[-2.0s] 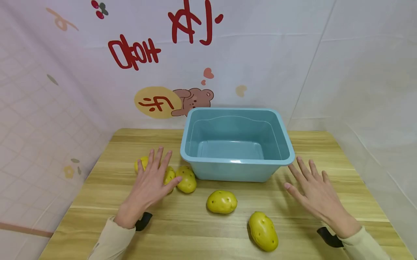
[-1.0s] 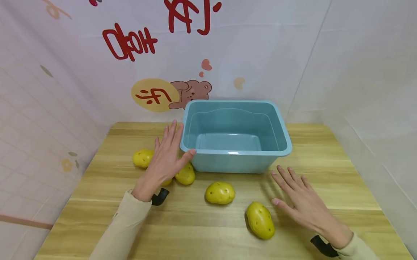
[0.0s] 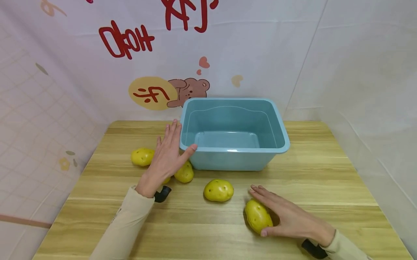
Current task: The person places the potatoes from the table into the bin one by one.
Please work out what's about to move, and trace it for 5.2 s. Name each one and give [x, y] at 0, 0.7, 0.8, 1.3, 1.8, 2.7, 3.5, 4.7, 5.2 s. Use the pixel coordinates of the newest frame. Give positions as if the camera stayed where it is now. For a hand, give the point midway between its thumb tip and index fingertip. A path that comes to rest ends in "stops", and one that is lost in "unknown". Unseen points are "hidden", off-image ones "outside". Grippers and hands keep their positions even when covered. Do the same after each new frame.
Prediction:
yellow potato: [258, 217] [256, 207] [256, 206] [256, 206] [256, 204] [261, 192] [265, 161] [241, 108] [235, 114]
right hand: [257, 213] [257, 204] [256, 205] [255, 208] [254, 206] [260, 194] [263, 161] [241, 109] [234, 115]

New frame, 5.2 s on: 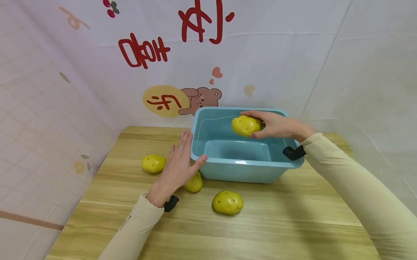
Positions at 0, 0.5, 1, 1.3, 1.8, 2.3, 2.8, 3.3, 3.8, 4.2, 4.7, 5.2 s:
yellow potato: [247, 126] [252, 153] stops
right hand: [246, 126] [243, 126] [251, 124] [250, 150] [239, 199] [229, 206] [224, 203] [224, 202] [224, 202] [224, 203] [225, 203] [229, 201]

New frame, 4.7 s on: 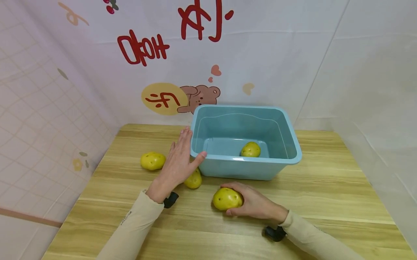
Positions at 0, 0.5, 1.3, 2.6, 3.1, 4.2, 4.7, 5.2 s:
yellow potato: [227, 199] [231, 197] [239, 195] [254, 170] [263, 148] [246, 118] [242, 117] [238, 122]
right hand: [224, 199] [228, 198] [234, 197] [251, 173] [258, 149] [241, 118] [236, 118] [233, 123]

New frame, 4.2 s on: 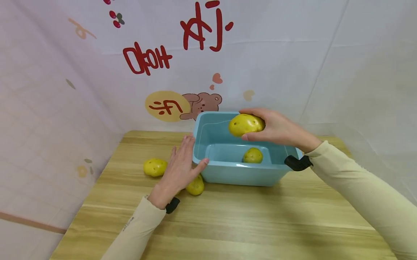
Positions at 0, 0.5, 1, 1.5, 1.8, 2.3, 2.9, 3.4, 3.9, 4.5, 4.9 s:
yellow potato: [246, 125] [242, 124] [238, 129] [237, 154] stops
right hand: [242, 125] [237, 124] [234, 129] [238, 125] [254, 122] [291, 140] [295, 148] [295, 148] unknown

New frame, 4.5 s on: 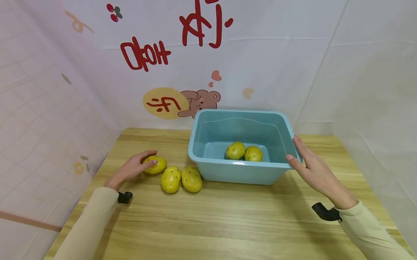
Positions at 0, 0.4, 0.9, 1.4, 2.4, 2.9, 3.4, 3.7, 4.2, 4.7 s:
yellow potato: [154, 165] [154, 167] [152, 171] [152, 172] [151, 162] [158, 157] [169, 155] [182, 150] [211, 135] [239, 125]
left hand: [156, 157] [156, 162] [153, 169] [155, 171] [152, 162] [161, 158] [172, 157] [185, 152] [214, 137] [243, 126]

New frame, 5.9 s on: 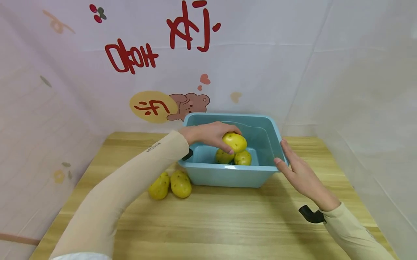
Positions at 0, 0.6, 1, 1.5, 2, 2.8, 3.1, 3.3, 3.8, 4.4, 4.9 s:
yellow potato: [235, 142] [224, 153] stops
left hand: [238, 144] [242, 136] [226, 128] [194, 132] [168, 144] [164, 164] [165, 169] [163, 170] [148, 175] [156, 183] [159, 188]

